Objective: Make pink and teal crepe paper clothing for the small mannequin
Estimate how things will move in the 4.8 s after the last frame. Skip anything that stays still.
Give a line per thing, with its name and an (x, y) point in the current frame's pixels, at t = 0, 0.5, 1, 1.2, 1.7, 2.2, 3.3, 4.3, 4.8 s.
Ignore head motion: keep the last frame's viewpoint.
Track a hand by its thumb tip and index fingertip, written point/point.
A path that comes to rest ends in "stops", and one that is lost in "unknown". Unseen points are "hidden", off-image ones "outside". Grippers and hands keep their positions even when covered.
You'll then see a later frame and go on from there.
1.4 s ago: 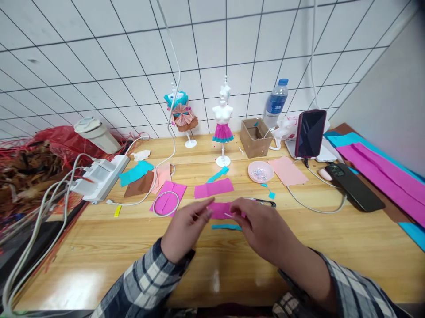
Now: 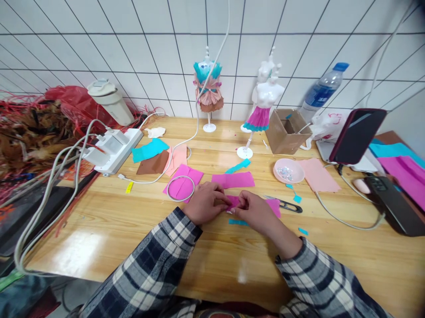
white strip of double-sided tape: (230, 212) (229, 210) (229, 211) (231, 211) (235, 211) (237, 211) (249, 211) stops
left hand: (229, 208)/(232, 204) (229, 207)/(232, 203) (229, 207)/(232, 203) (232, 209)/(231, 203) (230, 210)/(231, 204) (229, 210)/(231, 203) (238, 229)/(246, 210) (245, 231)/(250, 211) (232, 227)/(240, 211)
right hand: (232, 211)/(243, 207) (234, 209)/(244, 208) (233, 209)/(243, 208) (234, 209)/(242, 208) (245, 212)/(246, 210) (248, 212)/(254, 209) (251, 211)/(255, 207) (261, 209)/(259, 204) (258, 203)/(257, 202)

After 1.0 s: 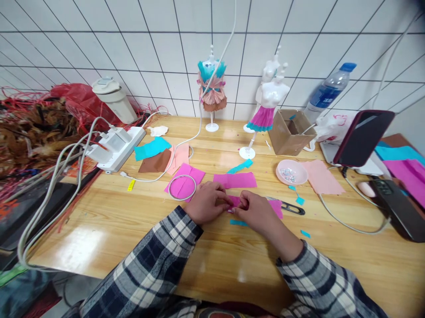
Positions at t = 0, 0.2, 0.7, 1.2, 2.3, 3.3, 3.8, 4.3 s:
white strip of double-sided tape: (230, 211) (232, 211) (236, 211) (238, 211) (250, 211) stops
left hand: (230, 207)/(233, 203) (233, 209)/(233, 203) (231, 210)/(232, 204) (230, 210)/(232, 203) (239, 229)/(248, 210) (246, 231)/(252, 212) (233, 227)/(241, 211) (232, 230)/(241, 210)
right hand: (235, 209)/(245, 209) (236, 209)/(244, 209) (246, 212)/(248, 210) (250, 212)/(256, 209) (253, 211)/(257, 208) (262, 210)/(261, 205) (260, 203)/(259, 203) (264, 200)/(263, 204)

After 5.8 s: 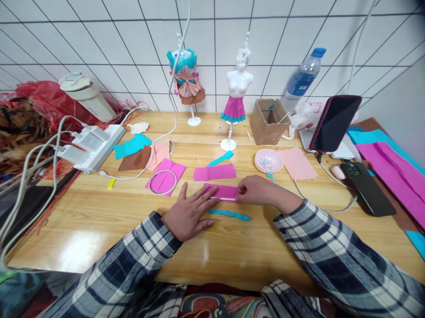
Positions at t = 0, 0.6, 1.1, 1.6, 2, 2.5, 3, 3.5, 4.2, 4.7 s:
pink crepe paper strip: (226, 192) (226, 192) (226, 192) (236, 189) (239, 181) (254, 189) (245, 189) (230, 182) (230, 184) (228, 181)
white strip of double-sided tape: (226, 199) (228, 199) (221, 198) (230, 196) (232, 188) (241, 195) (237, 196) (232, 194) (226, 191) (230, 189)
left hand: (214, 222)/(220, 200) (214, 222)/(220, 200) (213, 221)/(220, 199) (223, 194)/(227, 190) (222, 184)/(220, 189) (215, 180)/(217, 182) (220, 198)/(222, 203) (227, 198)/(234, 196) (228, 197)/(224, 202) (225, 198)/(225, 200)
right hand: (239, 198)/(243, 200) (242, 202)/(252, 194) (229, 196)/(235, 187) (244, 196)/(242, 185) (245, 192)/(243, 173) (249, 198)/(242, 176) (253, 197)/(246, 172) (229, 199)/(225, 198) (233, 195)/(231, 195) (233, 198)/(228, 196)

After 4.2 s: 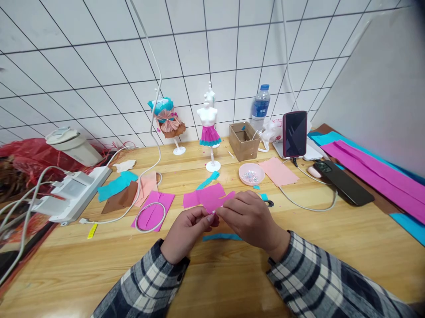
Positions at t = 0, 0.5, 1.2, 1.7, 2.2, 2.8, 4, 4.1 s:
pink crepe paper strip: (215, 202) (212, 200) (205, 201) (206, 202) (209, 212) (203, 203) stops
right hand: (222, 214)/(221, 215) (223, 217)/(218, 217) (219, 217)/(216, 218) (221, 217)/(219, 220) (217, 216)/(218, 219) (218, 217)/(212, 216) (217, 220)/(212, 220) (216, 221)/(211, 220)

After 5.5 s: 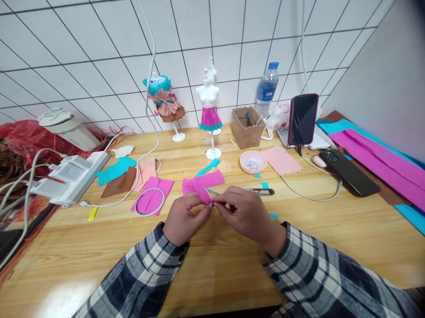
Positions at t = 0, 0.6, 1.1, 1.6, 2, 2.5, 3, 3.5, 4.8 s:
pink crepe paper strip: (202, 191) (202, 193) (203, 192) (207, 197) (203, 195) (204, 195) (208, 198) (205, 198) (142, 186)
white strip of double-sided tape: (209, 193) (210, 196) (211, 198) hidden hidden hidden (214, 199) (217, 199) hidden
left hand: (213, 204)/(218, 204) (213, 205)/(214, 210) (212, 204)/(215, 206) (212, 207)/(214, 209) (211, 205)/(213, 209) (211, 205)/(211, 210) (213, 210)/(216, 211) (210, 210)/(211, 215) (99, 209)/(88, 222)
right hand: (218, 204)/(213, 203) (216, 205)/(211, 204) (217, 205)/(212, 203) (218, 204)/(215, 205) (217, 205)/(213, 205) (217, 205)/(215, 205) (219, 209)/(219, 211) (220, 200)/(223, 201) (257, 143)/(258, 150)

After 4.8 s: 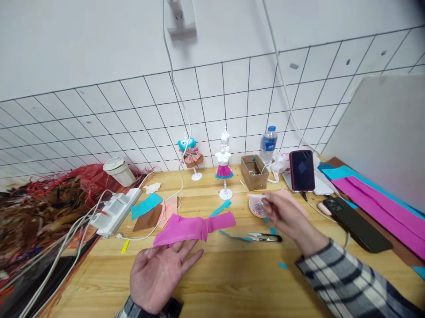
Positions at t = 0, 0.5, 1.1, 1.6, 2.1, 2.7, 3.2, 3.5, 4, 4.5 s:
pink crepe paper strip: (181, 231) (187, 249) (216, 254) (239, 261) (244, 260) (234, 263) (238, 241) (234, 229) (240, 242) (248, 251)
thin teal crepe paper strip: (234, 237) (234, 237) (234, 237) (234, 237) (234, 237) (228, 249) (236, 259) (196, 221) (199, 200) (230, 225)
left hand: (155, 247)/(151, 257) (161, 268)/(155, 279) (192, 266)/(189, 277) (202, 277)/(202, 277) (218, 269)/(225, 268) (207, 243)/(230, 264) (228, 263)/(225, 267) (185, 233)/(188, 228) (182, 202)/(191, 205) (217, 230)/(218, 230)
right hand: (263, 195)/(265, 200) (263, 167)/(261, 167) (244, 247)/(233, 246) (256, 262)/(254, 253) (256, 246)/(257, 242) (246, 253)/(241, 255) (254, 263)/(241, 248) (247, 251)/(236, 244) (252, 262)/(247, 252) (270, 239)/(267, 233)

